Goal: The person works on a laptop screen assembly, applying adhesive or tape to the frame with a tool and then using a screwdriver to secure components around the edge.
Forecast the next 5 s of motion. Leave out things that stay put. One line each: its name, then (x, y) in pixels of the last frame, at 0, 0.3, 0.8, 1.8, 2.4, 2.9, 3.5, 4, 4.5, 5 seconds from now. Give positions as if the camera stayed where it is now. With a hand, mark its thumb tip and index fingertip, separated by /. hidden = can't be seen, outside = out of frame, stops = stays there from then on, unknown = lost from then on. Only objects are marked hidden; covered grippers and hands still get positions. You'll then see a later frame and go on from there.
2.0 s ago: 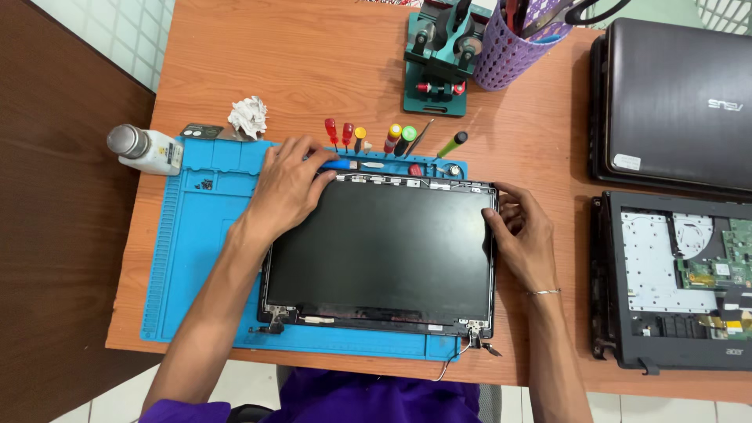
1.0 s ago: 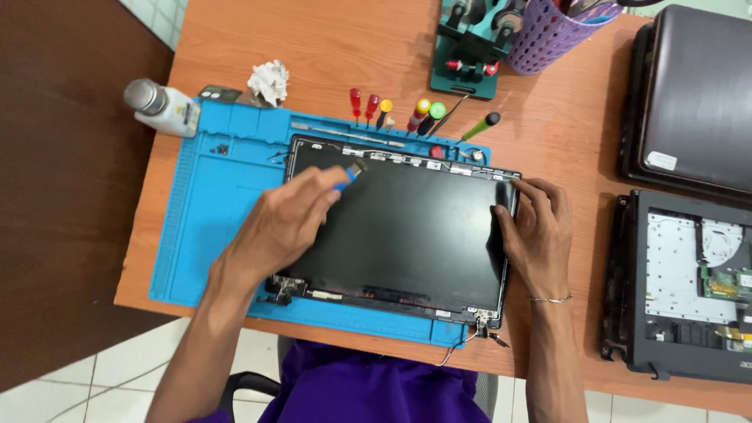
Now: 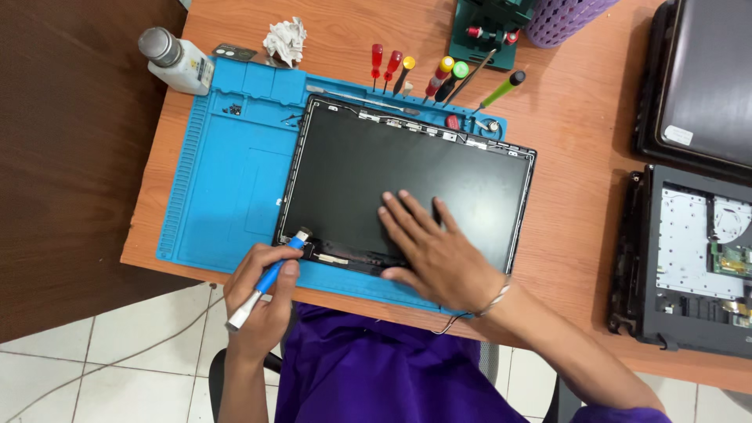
blue-handled double-ended brush: (268, 280) (269, 287) (308, 283) (336, 280) (351, 285) (357, 287) (360, 289) (372, 291) (361, 291) (365, 288)
left hand: (295, 260)/(295, 252) (296, 267)/(293, 259) (328, 271)/(327, 259) (344, 272)/(338, 260) (361, 276)/(354, 266) (367, 279)/(360, 269) (371, 281)/(365, 271) (382, 281)/(376, 272) (373, 278)/(367, 271) (376, 273)/(372, 268)
right hand: (383, 275)/(384, 208) (360, 306)/(352, 245) (383, 289)/(373, 258) (398, 293)/(379, 271) (398, 294)/(385, 272) (408, 303)/(386, 274) (419, 301)/(407, 277) (418, 298)/(409, 277) (415, 288)/(419, 273) (430, 291)/(430, 274)

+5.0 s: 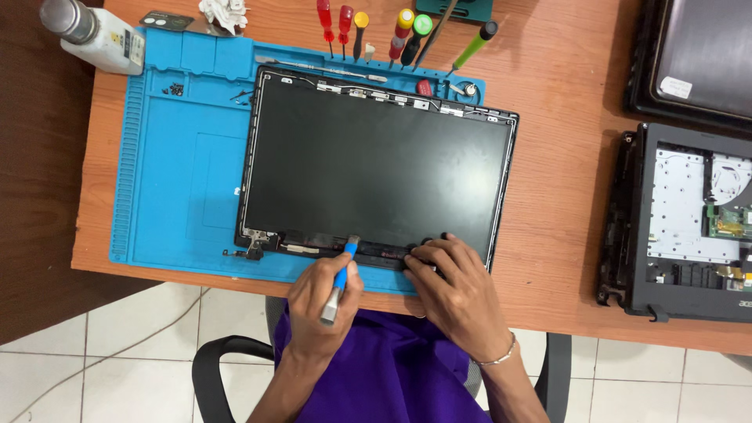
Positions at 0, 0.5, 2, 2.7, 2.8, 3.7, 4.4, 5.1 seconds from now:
blue-handled double-ended brush: (341, 278) (368, 283) (386, 281) (395, 281) (397, 282) (406, 282) (420, 288) (409, 278)
left hand: (352, 262)/(346, 258) (379, 271)/(373, 265) (402, 269)/(397, 265) (409, 268)/(402, 262) (411, 268)/(405, 267) (418, 271)/(414, 265) (432, 272)/(428, 273) (424, 264)/(419, 259)
right hand: (410, 276)/(409, 259) (466, 241)/(461, 229) (464, 230)/(460, 218) (465, 230)/(462, 216) (465, 230)/(462, 216) (465, 231)/(464, 219) (465, 231)/(464, 217) (478, 228)/(472, 213)

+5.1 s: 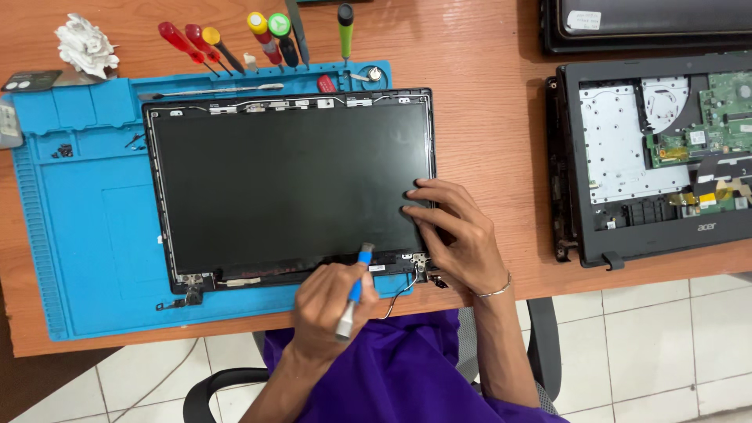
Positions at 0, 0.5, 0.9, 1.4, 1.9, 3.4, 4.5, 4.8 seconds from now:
blue-handled double-ended brush: (355, 291) (382, 294) (373, 289) (394, 288) (404, 285) (402, 247) (398, 229) (400, 210)
left hand: (368, 272)/(361, 269) (393, 278)/(389, 271) (386, 269)/(382, 266) (416, 287)/(401, 275) (419, 272)/(415, 266) (414, 242)/(413, 233) (415, 232)/(409, 225) (416, 211)/(419, 198)
right hand: (417, 220)/(405, 208) (421, 213)/(412, 201) (424, 210)/(416, 199) (426, 207)/(424, 191) (427, 203)/(423, 187) (435, 200)/(436, 178) stops

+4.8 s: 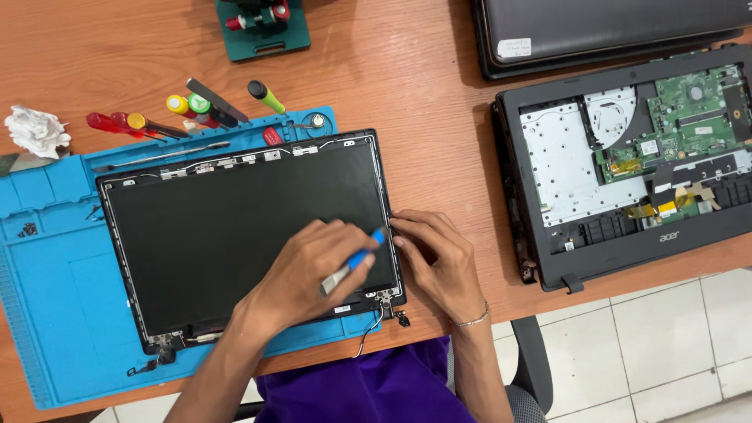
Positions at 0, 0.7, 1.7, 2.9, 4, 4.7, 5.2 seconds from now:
blue-handled double-ended brush: (354, 261) (350, 241) (343, 206) (311, 184) (337, 186) (332, 184) (338, 207)
left hand: (370, 260)/(371, 247) (366, 244)/(365, 230) (361, 206)/(360, 194) (327, 173)/(320, 167) (352, 178)/(346, 173) (347, 179)/(342, 167) (356, 204)/(353, 193)

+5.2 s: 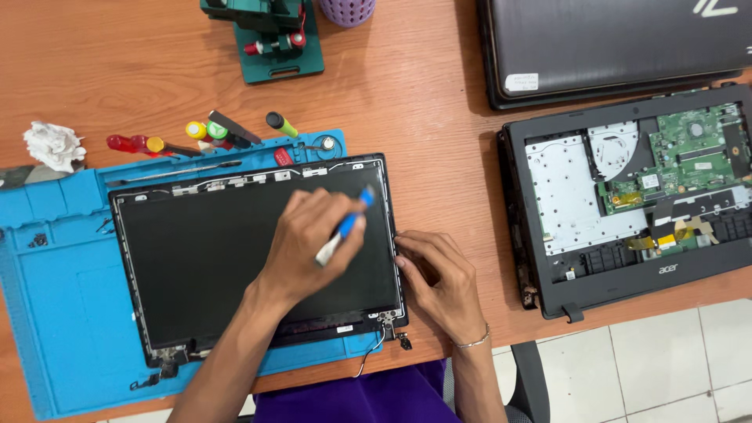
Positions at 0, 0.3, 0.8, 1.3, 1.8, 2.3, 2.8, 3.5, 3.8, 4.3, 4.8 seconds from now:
blue-handled double-ended brush: (345, 226) (346, 247) (343, 252) (352, 273) (353, 296) (352, 333) (349, 339) (340, 344) (329, 347) (332, 347) (335, 345)
left hand: (362, 223)/(360, 212) (362, 241)/(358, 234) (359, 249)/(357, 238) (366, 271)/(364, 260) (366, 297)/(367, 285) (367, 334)/(367, 328) (360, 345)/(365, 328) (355, 338)/(355, 332) (342, 339)/(344, 330) stops

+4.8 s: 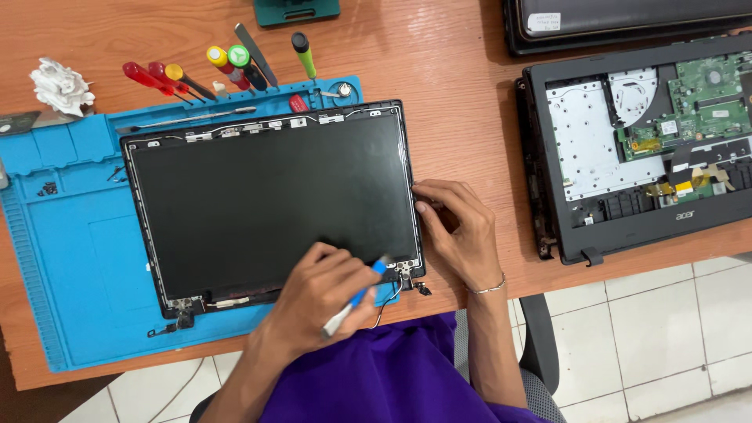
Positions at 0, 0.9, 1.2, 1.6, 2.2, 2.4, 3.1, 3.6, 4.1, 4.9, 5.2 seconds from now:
blue-handled double-ended brush: (357, 295) (333, 305) (331, 309) (344, 317) (346, 313) (342, 315) (318, 331) (217, 328) (95, 167) (114, 121) (86, 127)
left hand: (370, 291)/(372, 281) (347, 292)/(347, 285) (345, 300)/(343, 293) (359, 305)/(355, 300) (363, 303)/(359, 297) (359, 306)/(356, 299) (335, 315)/(331, 314) (254, 306)/(246, 296) (117, 169)/(117, 143) (118, 130)/(109, 111) (125, 221)/(109, 193)
right hand: (419, 203)/(418, 187) (419, 204)/(418, 187) (418, 204)/(417, 187) (417, 204)/(416, 187) (416, 205)/(415, 188) (416, 206)/(415, 187) (395, 222)/(394, 203) (369, 222)/(369, 211) (371, 202)/(367, 193) stops

